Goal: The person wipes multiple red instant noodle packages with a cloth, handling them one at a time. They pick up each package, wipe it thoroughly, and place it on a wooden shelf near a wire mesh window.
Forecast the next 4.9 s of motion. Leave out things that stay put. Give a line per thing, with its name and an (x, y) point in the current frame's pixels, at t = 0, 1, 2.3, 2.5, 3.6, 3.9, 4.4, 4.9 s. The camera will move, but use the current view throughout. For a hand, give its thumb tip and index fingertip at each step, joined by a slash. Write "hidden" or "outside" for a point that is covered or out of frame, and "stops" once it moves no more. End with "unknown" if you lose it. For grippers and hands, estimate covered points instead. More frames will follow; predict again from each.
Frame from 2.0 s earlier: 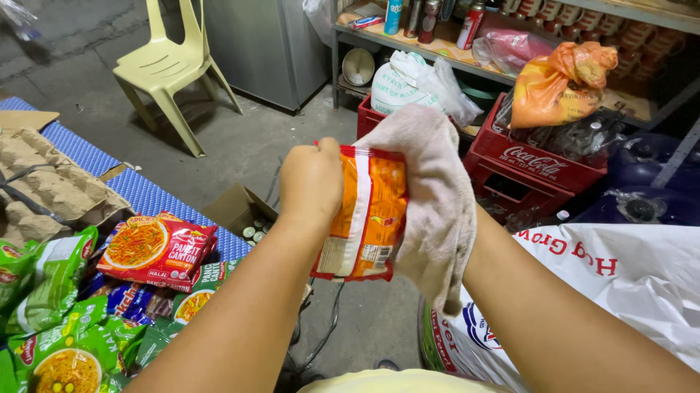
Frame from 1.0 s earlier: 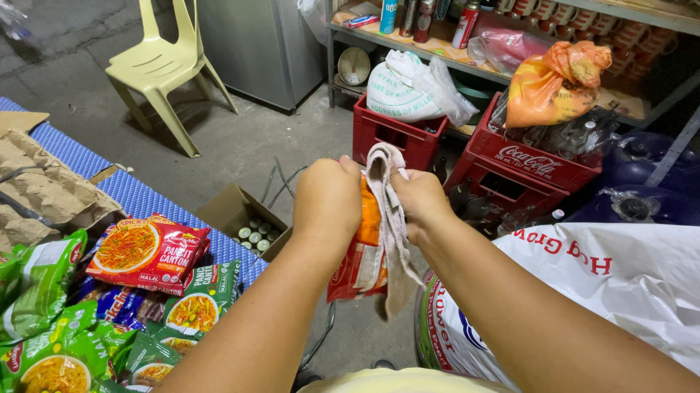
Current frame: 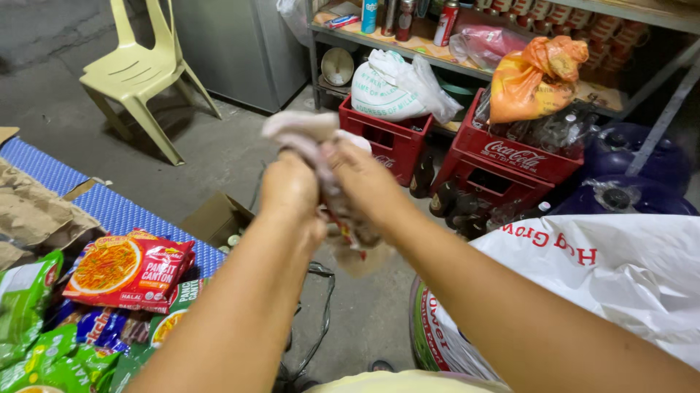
red instant noodle packet: (341, 224) (339, 174) (291, 149) (297, 164) (343, 164) (308, 125) (315, 138) (380, 188)
pale pink cloth: (326, 175) (396, 206) (353, 202) (355, 216) (417, 192) (341, 139) (354, 133) (420, 214)
left hand: (294, 148)/(328, 158) (326, 123)/(322, 135) (288, 148)/(279, 155) (287, 157)/(271, 164) (297, 117)/(370, 127) (343, 116)/(372, 108) (332, 125)/(364, 139) (371, 144)/(383, 157)
right hand: (336, 146)/(320, 153) (388, 165)/(368, 165) (351, 170)/(342, 173) (358, 165)/(340, 177) (494, 119)/(426, 107) (334, 188)/(343, 137) (340, 157)/(343, 132) (423, 134)/(393, 145)

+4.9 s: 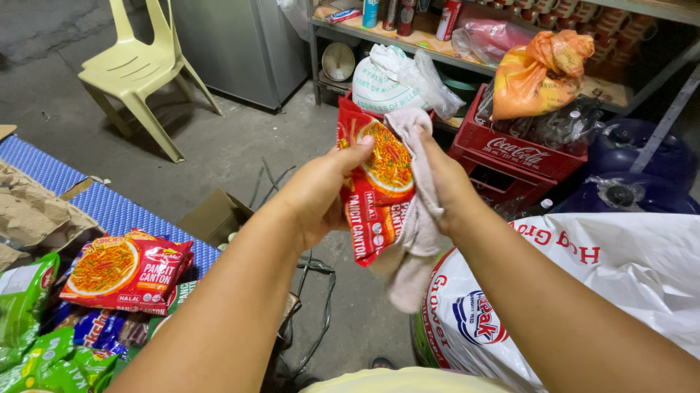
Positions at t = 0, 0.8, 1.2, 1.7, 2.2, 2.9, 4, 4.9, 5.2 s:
red instant noodle packet: (377, 188) (367, 202) (362, 228) (322, 184) (231, 162) (182, 186) outside (325, 216) (589, 350)
pale pink cloth: (419, 213) (426, 184) (401, 212) (337, 151) (325, 261) (204, 276) outside outside outside
left hand: (368, 143)/(380, 155) (356, 147)/(373, 165) (370, 167)/(384, 194) (291, 136)/(333, 139) (170, 152)/(210, 126) (169, 178)/(169, 169) outside (247, 203)/(270, 204) (503, 292)/(519, 295)
right hand: (421, 131)/(390, 142) (468, 115)/(421, 130) (389, 128)/(381, 150) (379, 186)/(344, 147) (352, 230)/(333, 201) (264, 206)/(252, 185) (36, 297)/(13, 282) (409, 190)/(392, 185) outside

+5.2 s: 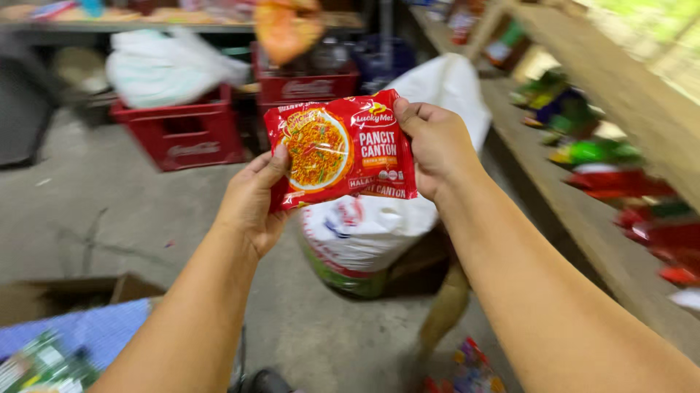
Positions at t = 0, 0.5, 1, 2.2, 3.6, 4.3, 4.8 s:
red instant noodle packet: (341, 151) outside outside hidden hidden hidden hidden
left hand: (279, 146)/(296, 147) (669, 211)/(653, 209) outside outside outside outside unknown
right hand: (399, 97)/(388, 113) outside outside outside outside outside outside

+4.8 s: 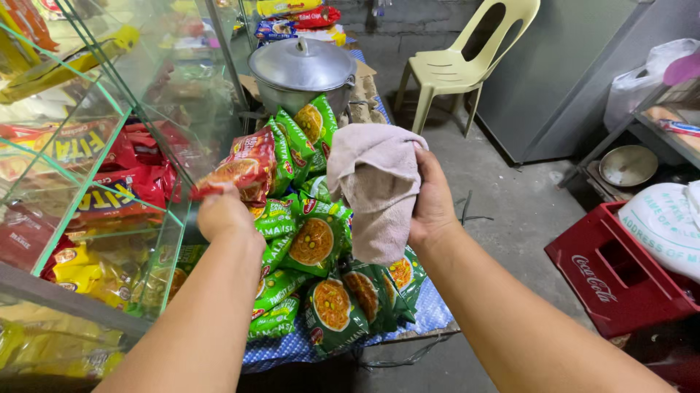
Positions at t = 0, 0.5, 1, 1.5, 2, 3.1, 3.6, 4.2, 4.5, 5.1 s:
pale pink cloth: (374, 186) (318, 148) (368, 166) (374, 202) (489, 178) (494, 199) (500, 241) (495, 212) (498, 229) (461, 248)
red instant noodle packet: (232, 178) (347, 249) (349, 204) (393, 217) (456, 237) (455, 269) (474, 301) (453, 302) (430, 302) (420, 305)
left hand: (228, 179)/(230, 180) (296, 140)/(313, 135) (322, 145)/(346, 135) (337, 143)/(357, 143) (401, 152)/(410, 160) (427, 182)/(432, 172) (440, 199)/(449, 190) (415, 208)/(434, 200) (407, 214)/(417, 207) (394, 203)/(384, 183)
right hand: (415, 141)/(385, 139) (316, 153)/(305, 126) (357, 181)/(369, 144) (373, 232)/(373, 184) (506, 120)/(472, 116) (460, 168)/(456, 139) (455, 202)/(444, 177) (507, 161)/(494, 154) (487, 188)/(459, 179) (415, 211)/(418, 186)

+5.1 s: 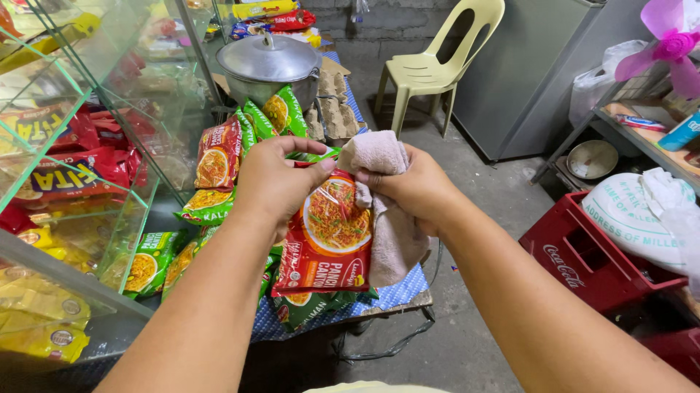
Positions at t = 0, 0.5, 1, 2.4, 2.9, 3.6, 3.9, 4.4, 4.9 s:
pale pink cloth: (388, 202) (410, 213) (390, 174) (435, 203) (390, 185) (424, 168) (376, 157) (378, 170) (412, 171)
red instant noodle packet: (328, 231) (317, 232) (325, 219) (345, 210) (344, 214) (307, 155) (341, 201) (344, 213) (359, 195)
left hand: (335, 169)/(326, 152) (325, 169)/(311, 147) (348, 161)/(341, 145) (336, 162)/(337, 172) (350, 145)/(350, 150) (288, 97)/(288, 104) (348, 138)/(356, 142) (350, 117)/(365, 128) (373, 136)/(365, 140)
right hand: (356, 177)/(361, 157) (378, 210)/(368, 186) (368, 161)/(365, 145) (411, 184)/(407, 172) (361, 159)/(362, 133) (448, 130)/(434, 131) (368, 146)/(362, 115) (359, 138)/(358, 118) (443, 124)/(418, 132)

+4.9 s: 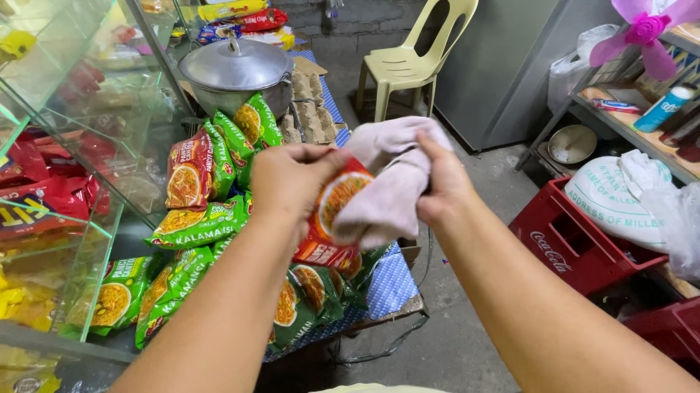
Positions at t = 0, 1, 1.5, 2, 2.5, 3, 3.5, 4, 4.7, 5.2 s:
pale pink cloth: (392, 180) (362, 192) (372, 217) (390, 222) (371, 211) (433, 223) (414, 206) (409, 215) (380, 219) (408, 220)
red instant noodle packet: (336, 213) (303, 162) (305, 163) (286, 158) (285, 161) (322, 177) (316, 168) (337, 175) (310, 144) (314, 149)
left hand: (346, 150)/(339, 154) (282, 147)/(316, 140) (262, 146)/(301, 127) (304, 157)/(284, 131) (324, 177)/(300, 147) (331, 183)/(326, 156) (338, 181)/(317, 148) (365, 192)/(347, 163) (339, 160)/(307, 133) (323, 156)/(306, 128)
right hand: (420, 130)/(396, 138) (341, 158)/(342, 141) (380, 147)/(365, 161) (429, 181)/(389, 162) (377, 173)/(370, 165) (417, 196)/(398, 176) (443, 161)/(420, 165) (402, 158)/(381, 168) (386, 166)/(368, 170) (387, 199)/(378, 170)

